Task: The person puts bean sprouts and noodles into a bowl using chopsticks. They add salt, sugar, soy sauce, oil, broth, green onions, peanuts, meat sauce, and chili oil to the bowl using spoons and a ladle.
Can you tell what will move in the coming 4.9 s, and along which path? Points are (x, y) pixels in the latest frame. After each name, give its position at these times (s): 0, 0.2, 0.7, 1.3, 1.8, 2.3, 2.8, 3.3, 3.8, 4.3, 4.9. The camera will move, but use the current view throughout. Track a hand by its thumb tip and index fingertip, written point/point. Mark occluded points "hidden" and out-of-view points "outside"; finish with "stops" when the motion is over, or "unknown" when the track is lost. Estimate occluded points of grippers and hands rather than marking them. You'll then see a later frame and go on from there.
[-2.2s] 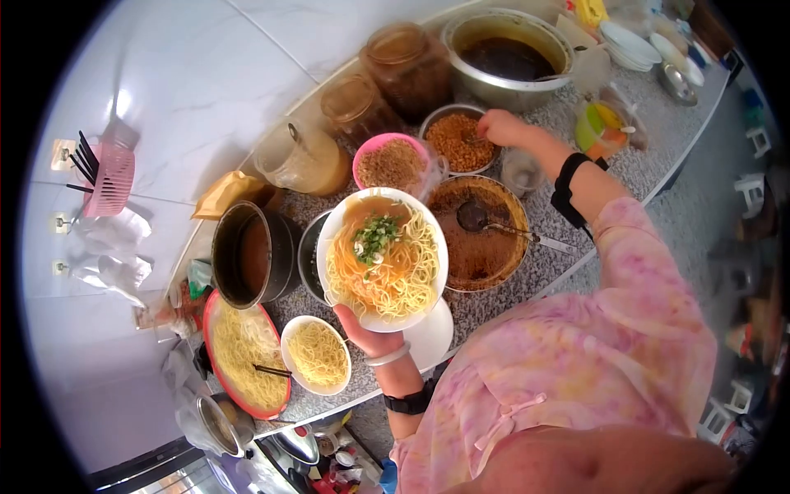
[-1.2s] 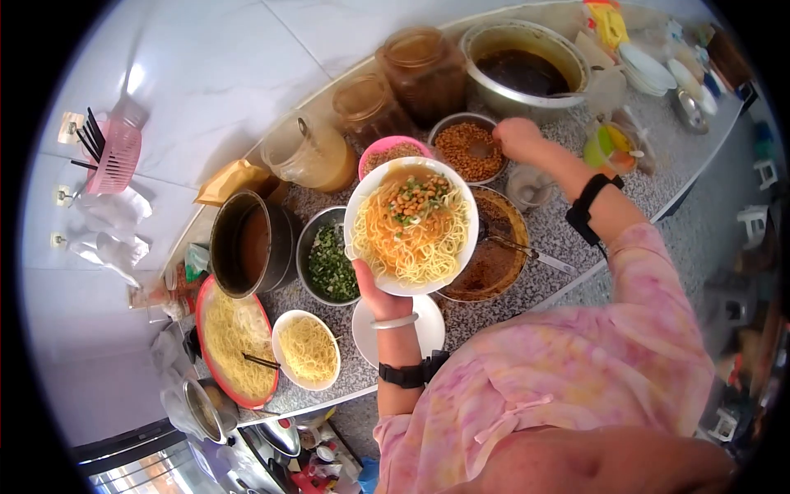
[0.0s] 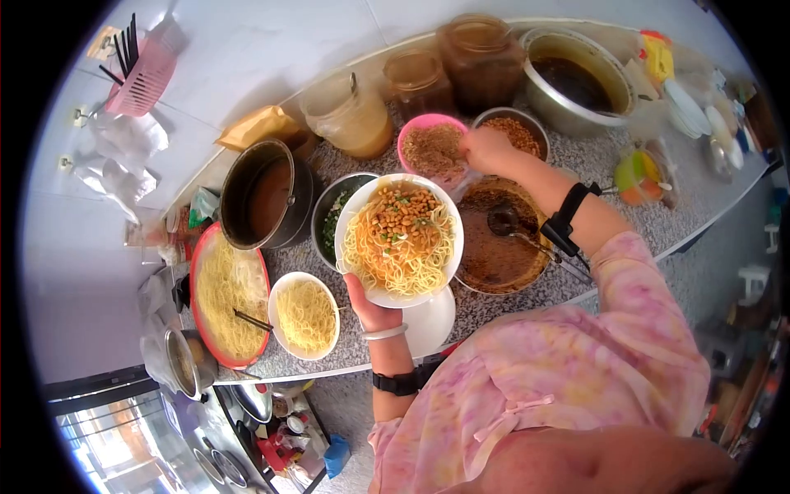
white bowl of noodles: (399, 241) (396, 241) hidden hidden (395, 281) (374, 354) (400, 363) (426, 372) (452, 380) (465, 361) (484, 356)
metal topping spoon: (459, 151) (464, 151) (444, 134) (455, 144) (471, 157) stops
chili oil ladle: (533, 243) (533, 243) (533, 243) (533, 243) (536, 244) (546, 264) (527, 272) (531, 267) (542, 264) (515, 320) (531, 250)
right hand: (475, 150)/(471, 147) (473, 151)/(469, 149) (479, 134)/(477, 133) (485, 135)/(480, 135) (564, 257)/(575, 250) (579, 299)/(572, 288) (556, 302)/(556, 293) (561, 290)/(562, 291) (583, 289)/(589, 293) (576, 364)/(560, 348) (571, 274)/(576, 260)

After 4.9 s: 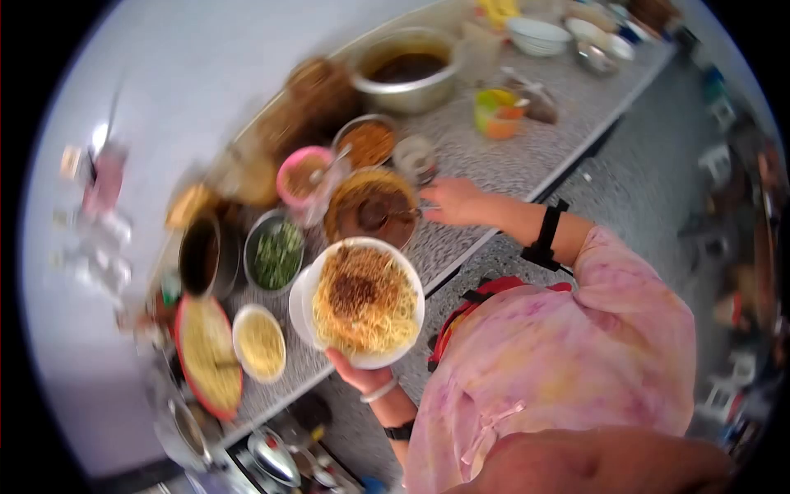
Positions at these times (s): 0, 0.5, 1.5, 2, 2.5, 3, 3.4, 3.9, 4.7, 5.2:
white bowl of noodles: (364, 303) (518, 137) (582, 93) stops
white bowl of noodles: (259, 343) (259, 343) (259, 343) (259, 343) (269, 373) (386, 258) (502, 147) (510, 140) (512, 142) (512, 153)
chili oil ladle: (405, 214) (375, 252) stops
small seasoning spoon: (516, 105) (516, 105) (516, 105) (516, 105) (516, 105) (513, 97) (511, 99) (519, 89) (513, 96) (503, 117)
left hand: (328, 346)/(333, 313) (468, 140)/(477, 134) (323, 401)/(330, 399) (278, 372)/(279, 365) (289, 397)/(285, 391) (395, 327)/(374, 316) (491, 199)/(470, 187) (497, 183)/(477, 172) (499, 186)/(480, 173) (499, 196)/(479, 185)
right hand: (430, 211)/(432, 199) (566, 165)/(550, 140) (590, 109)/(585, 104) (602, 128)/(597, 129) (533, 100)/(535, 99) (518, 89)/(518, 88) (516, 90)/(512, 92) (532, 77)/(528, 77) (523, 82)/(520, 81) (519, 106)/(517, 108)

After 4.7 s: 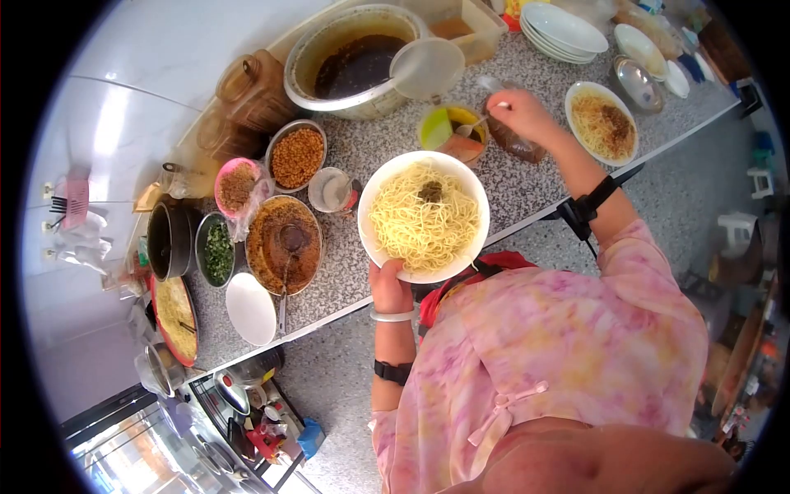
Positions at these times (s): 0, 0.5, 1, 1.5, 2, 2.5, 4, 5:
white bowl of noodles: (423, 216) (422, 227) (416, 233) (424, 225) (413, 223) (379, 269) (303, 293) (180, 333)
small seasoning spoon: (479, 121) (455, 148) (468, 147) (459, 140) (449, 131) (453, 109) (453, 109) hidden
metal sugar spoon: (347, 187) (347, 187) (347, 187) (347, 187) (347, 187) (347, 187) (370, 227) (259, 230)
left hand: (400, 259)/(389, 231) (399, 267)/(388, 241) (396, 273)/(384, 247) (402, 266)/(389, 237) (395, 264)/(384, 238) (376, 307)/(364, 280) (326, 322)/(307, 302) (213, 358)/(204, 334)
right hand: (494, 107)/(492, 104) (473, 145)/(473, 145) (490, 136)/(486, 132) (453, 123)/(452, 123) (475, 111)/(469, 109) (381, 163)/(377, 144) (377, 176)/(378, 184) (198, 202)/(197, 178)

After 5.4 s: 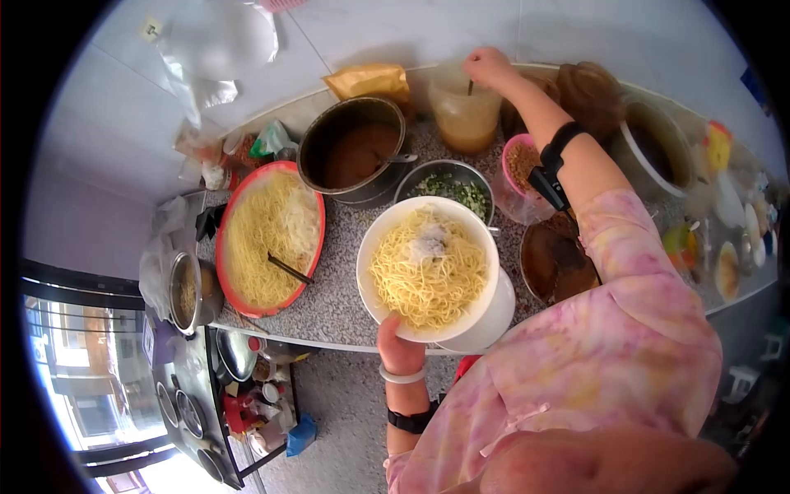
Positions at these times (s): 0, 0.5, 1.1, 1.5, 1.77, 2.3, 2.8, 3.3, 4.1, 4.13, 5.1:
white bowl of noodles: (428, 268) (448, 235) (463, 185) (471, 153) (475, 153) (464, 168) (467, 157) (502, 156) (503, 168) (506, 166) (545, 152)
long steel ladle: (470, 85) (476, 80) (499, 73) (536, 57) (551, 73) (483, 81) (529, 59) (597, 70) (577, 77) (580, 76) (610, 76)
left hand: (395, 313)/(399, 280) (381, 255)/(404, 231) (407, 201)/(425, 182) (417, 168)/(431, 151) (423, 166)/(436, 149) (409, 181)/(422, 162) (414, 173)/(427, 155) (448, 168)/(461, 148) (453, 182)/(463, 161) (456, 180)/(467, 159) (500, 159)/(507, 142)
right hand: (462, 63)/(467, 63) (470, 60)/(472, 65) (523, 48)/(520, 54) (570, 33)/(565, 39) (614, 45)/(600, 47) (477, 63)/(478, 63) (562, 37)/(555, 42) (632, 72)/(622, 68) (598, 57)/(593, 61) (604, 56)/(598, 59) (643, 73)/(633, 71)

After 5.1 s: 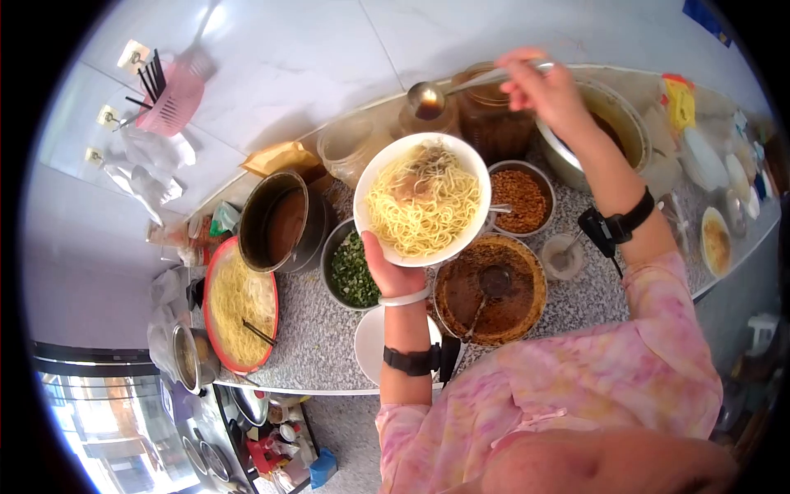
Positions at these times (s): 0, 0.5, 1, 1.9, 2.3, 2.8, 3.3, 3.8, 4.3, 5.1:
white bowl of noodles: (422, 199) (417, 213) (430, 211) (481, 155) (484, 155) (436, 213) (282, 355) (249, 341) (246, 308) (243, 318)
long steel ladle: (479, 82) (510, 70) (482, 69) (563, 46) (572, 66) (533, 70) hidden hidden hidden hidden
steel broth ladle: (297, 243) (297, 243) (297, 243) (297, 243) (297, 243) (297, 243) (297, 243) (272, 229) (209, 295) (235, 248)
left hand: (366, 229)/(381, 201) (359, 248)/(375, 213) (373, 246)/(388, 214) (427, 173)/(438, 152) (430, 174)/(438, 156) (365, 248)/(385, 216) (252, 380)/(261, 354) (226, 364)/(235, 343) (223, 329)/(232, 307) (223, 340)/(230, 320)
right hand: (513, 63)/(503, 64) (507, 47)/(507, 54) (477, 71)/(479, 75) (601, 19)/(592, 23) (632, 38)/(614, 36) (557, 37)/(552, 39) (296, 259)/(294, 225) (271, 217)/(270, 215) (215, 300)/(211, 293) (257, 227)/(255, 221)

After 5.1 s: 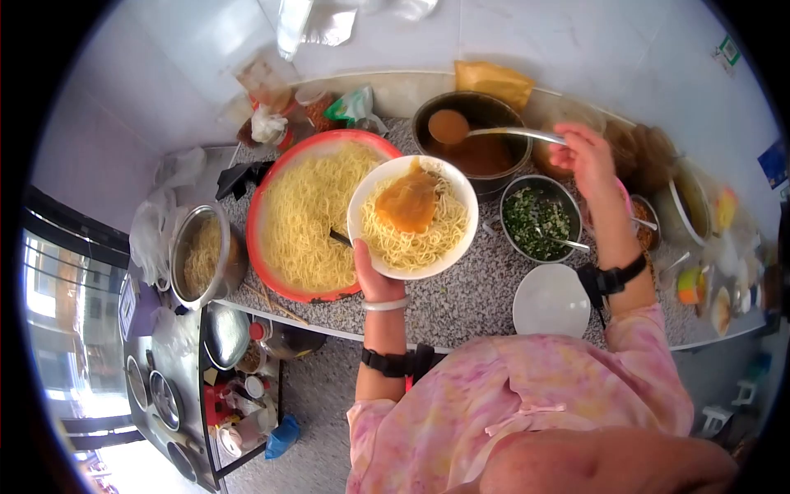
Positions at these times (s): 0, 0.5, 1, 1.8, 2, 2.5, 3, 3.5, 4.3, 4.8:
white bowl of noodles: (412, 217) (433, 205) (419, 212) (449, 262) (457, 276) (463, 283) (483, 264) (524, 261) (586, 261) (606, 240)
metal topping spoon: (643, 222) (643, 222) (643, 222) (643, 222) (643, 222) (643, 222) (643, 222) (623, 216) (635, 221) (665, 216)
steel broth ladle: (500, 131) (515, 130) (505, 128) (529, 177) (529, 177) (529, 177) (529, 177) (529, 177) hidden hidden
metal green onion spoon: (569, 243) (569, 243) (569, 243) (569, 243) (552, 230) (543, 230) (548, 231) hidden hidden hidden
left hand: (358, 236)/(372, 214) (374, 220)/(389, 198) (365, 228)/(381, 206) unknown
right hand: (567, 133)/(557, 126) (579, 167)/(569, 158) (576, 136)/(565, 130) (570, 190)/(569, 178) (564, 235)/(561, 230) (556, 240)/(554, 238) (569, 236)/(568, 236) (626, 218)/(625, 213) (637, 218)/(635, 220) (673, 228)/(672, 228)

